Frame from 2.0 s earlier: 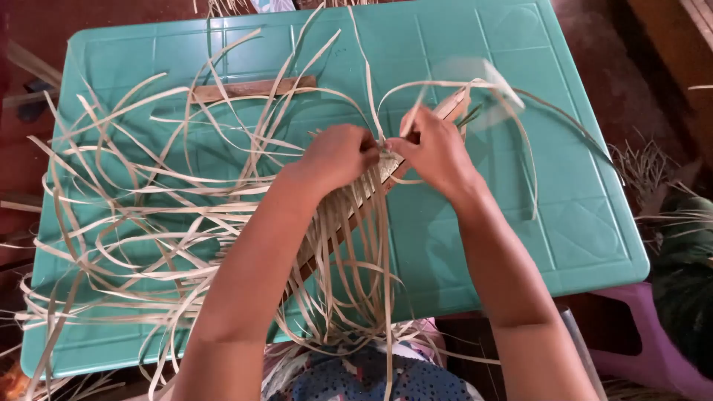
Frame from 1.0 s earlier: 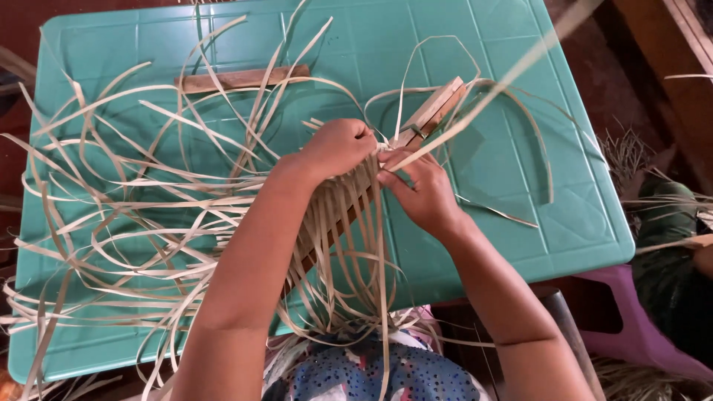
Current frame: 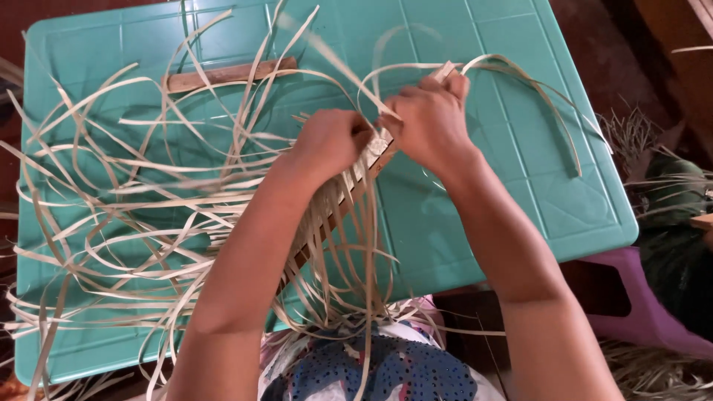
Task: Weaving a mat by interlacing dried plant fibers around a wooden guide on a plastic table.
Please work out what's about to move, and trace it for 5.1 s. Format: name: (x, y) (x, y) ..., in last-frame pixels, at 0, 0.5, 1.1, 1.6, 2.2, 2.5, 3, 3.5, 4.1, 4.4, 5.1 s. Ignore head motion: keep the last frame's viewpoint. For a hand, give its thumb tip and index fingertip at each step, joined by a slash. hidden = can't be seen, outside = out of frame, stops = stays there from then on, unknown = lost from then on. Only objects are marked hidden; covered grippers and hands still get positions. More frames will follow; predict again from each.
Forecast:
long pale dried fiber strip: hidden hidden hidden hidden hidden hidden hidden hidden (445, 14) (424, 29) (434, 37)
pale dried fiber strip: hidden hidden hidden hidden hidden hidden hidden hidden (383, 47) (383, 58) (390, 66)
left hand: (363, 134)/(352, 148) (370, 141)/(369, 141) (371, 136)/(369, 150) (376, 134)/(367, 149) (378, 141)/(360, 149) (378, 136)/(358, 147) (375, 143)/(368, 149) (374, 136)/(364, 146) (372, 124)/(364, 113) (388, 123)/(376, 110) (368, 130)/(380, 93)
right hand: (384, 121)/(397, 119) (381, 129)/(393, 131) (379, 165)/(384, 152) (397, 137)/(393, 138) (401, 66)/(420, 23) (372, 179)/(377, 144) (429, 152)/(433, 148) (353, 29)/(378, 43) (380, 134)/(383, 127) (384, 135)/(388, 130) (382, 132)/(381, 127)

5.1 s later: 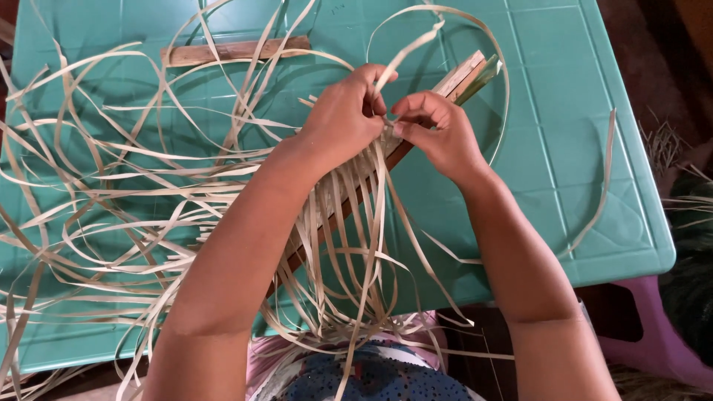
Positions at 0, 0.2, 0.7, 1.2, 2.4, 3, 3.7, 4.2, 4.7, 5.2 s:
long pale dried fiber strip: (466, 16) (469, 12) (472, 16) (474, 26) (492, 33) (520, 47) (502, 33) (537, 34) (556, 37) (627, 113)
pale dried fiber strip: (410, 48) (407, 45) (419, 87) (422, 109) (431, 117) (425, 118) (281, 20) hidden hidden hidden
left hand: (379, 122)/(396, 79) (375, 121)/(397, 99) (376, 122)/(387, 119) (382, 119)/(385, 118) (388, 123)/(378, 120) (388, 123)/(381, 123) (254, 5)/outside (388, 120)/(378, 134) (377, 122)/(375, 134) (386, 124)/(378, 132)
right hand: (395, 126)/(395, 119) (395, 126)/(394, 111) (397, 129)/(401, 104) (403, 126)/(392, 115) (394, 126)/(399, 129) (397, 127)/(396, 131) (396, 120)/(391, 125) (399, 122)/(395, 127) (398, 121)/(396, 125) (392, 137)/(390, 127)

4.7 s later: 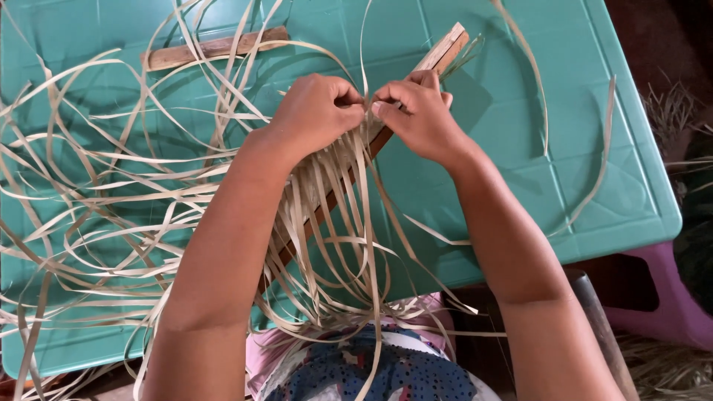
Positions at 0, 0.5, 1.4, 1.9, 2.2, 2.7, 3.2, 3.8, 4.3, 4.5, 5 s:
long pale dried fiber strip: (499, 7) (561, 84) (433, 251) stops
long pale dried fiber strip: hidden hidden (427, 230) (540, 219) (561, 201) (522, 141) (504, 131) (510, 104) (508, 114) (507, 121) (520, 126)
right hand: (377, 107)/(376, 111) (370, 125)/(366, 114) (362, 155)/(364, 157) (393, 154)/(401, 155) (385, 130)/(388, 107) (376, 126)/(375, 109) (376, 121)/(373, 120) (375, 102)/(378, 101) (380, 121)/(378, 118) (378, 122)/(372, 120) (373, 113)/(376, 109)

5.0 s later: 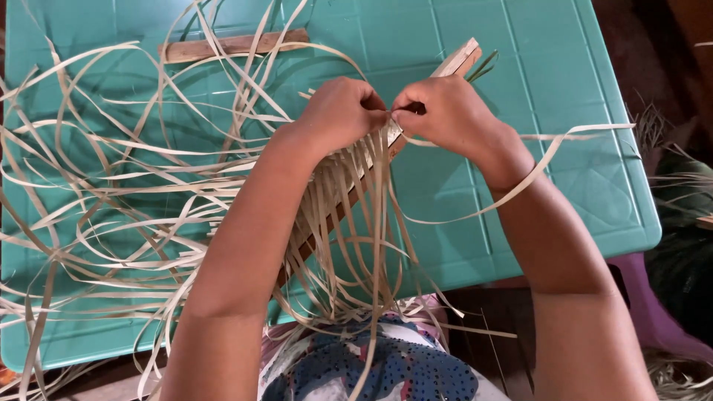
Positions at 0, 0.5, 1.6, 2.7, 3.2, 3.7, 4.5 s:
long pale dried fiber strip: (535, 137) (538, 169) (515, 195) (427, 35) (386, 32) (363, 39) (388, 37)
left hand: (386, 120)/(383, 122) (388, 118)/(383, 126) (388, 116)/(382, 125) (385, 113)/(385, 122) (378, 111)/(376, 118) (362, 108)/(379, 119) (379, 112)/(379, 119)
right hand: (398, 118)/(400, 114) (396, 116)/(403, 115) (403, 132)/(402, 140) (448, 32)/(445, 55) (385, 109)/(396, 123) (400, 120)/(394, 118) (397, 113)/(403, 118)

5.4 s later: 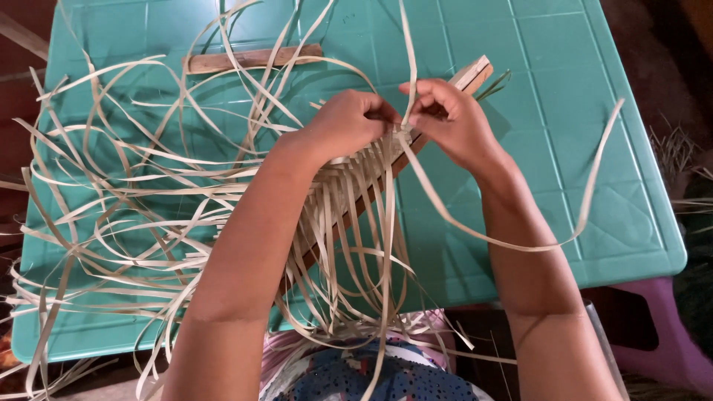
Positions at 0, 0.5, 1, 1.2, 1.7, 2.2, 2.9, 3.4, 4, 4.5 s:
long pale dried fiber strip: (524, 248) (537, 53) (508, 150) (533, 173) (517, 63) (447, 85) (435, 79) (430, 77) (414, 94) (383, 137)
long pale dried fiber strip: (409, 45) (398, 34) (390, 40) (390, 40) (390, 40) (385, 35) (399, 46) (414, 39) (420, 41) (433, 39)
left hand: (390, 129)/(397, 125) (395, 128)/(400, 121) (396, 126)/(398, 130) (394, 126)/(395, 130) (396, 122)/(399, 125) (392, 125)/(400, 122) (394, 108)/(394, 121) (377, 109)/(384, 104) (388, 147)/(390, 149) (308, 179)/(282, 195)
right hand: (406, 120)/(404, 90) (417, 98)/(406, 97) (409, 121)/(418, 75) (426, 178)/(424, 195) (511, 64)/(511, 57) (398, 109)/(402, 95) (394, 127)/(403, 116) (395, 124)/(418, 115) (400, 115)/(396, 91) (402, 113)/(400, 99)

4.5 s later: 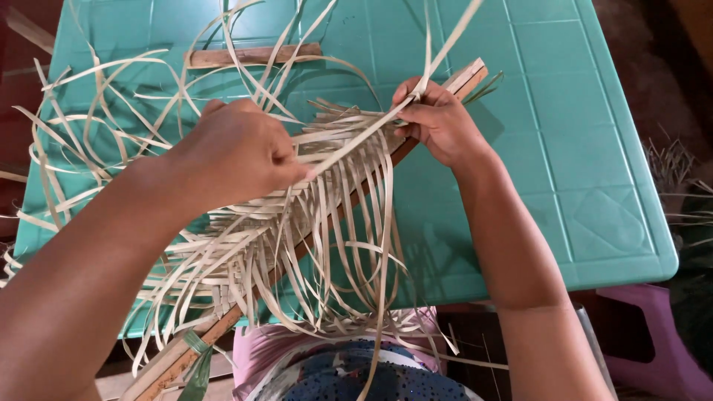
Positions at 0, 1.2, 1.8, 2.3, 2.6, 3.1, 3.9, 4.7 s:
woven fiber mat on long wooden guide: (329, 200) (333, 195) (338, 200) (340, 197) (340, 195) stops
long pale dried fiber strip: (373, 128) (267, 155) (357, 122) (370, 147) (369, 154) (382, 128) (383, 127) (377, 130)
long pale dried fiber strip: (428, 39) (434, 45) (435, 44) (436, 48) (436, 50) (430, 53) (425, 54) (426, 59)
left hand: (300, 169)/(274, 185) (233, 224)/(234, 224) (383, 123)/(380, 120) (351, 154)/(355, 164) (347, 161)/(349, 174) (389, 132)/(383, 130) (383, 131)/(398, 110) (372, 133)/(374, 143)
right hand: (397, 110)/(395, 97) (398, 104)/(397, 94) (429, 78)/(392, 81) (422, 76)/(399, 90) (423, 74)/(398, 88) (411, 102)/(396, 103) (406, 96)/(409, 103) (403, 105)/(395, 110)

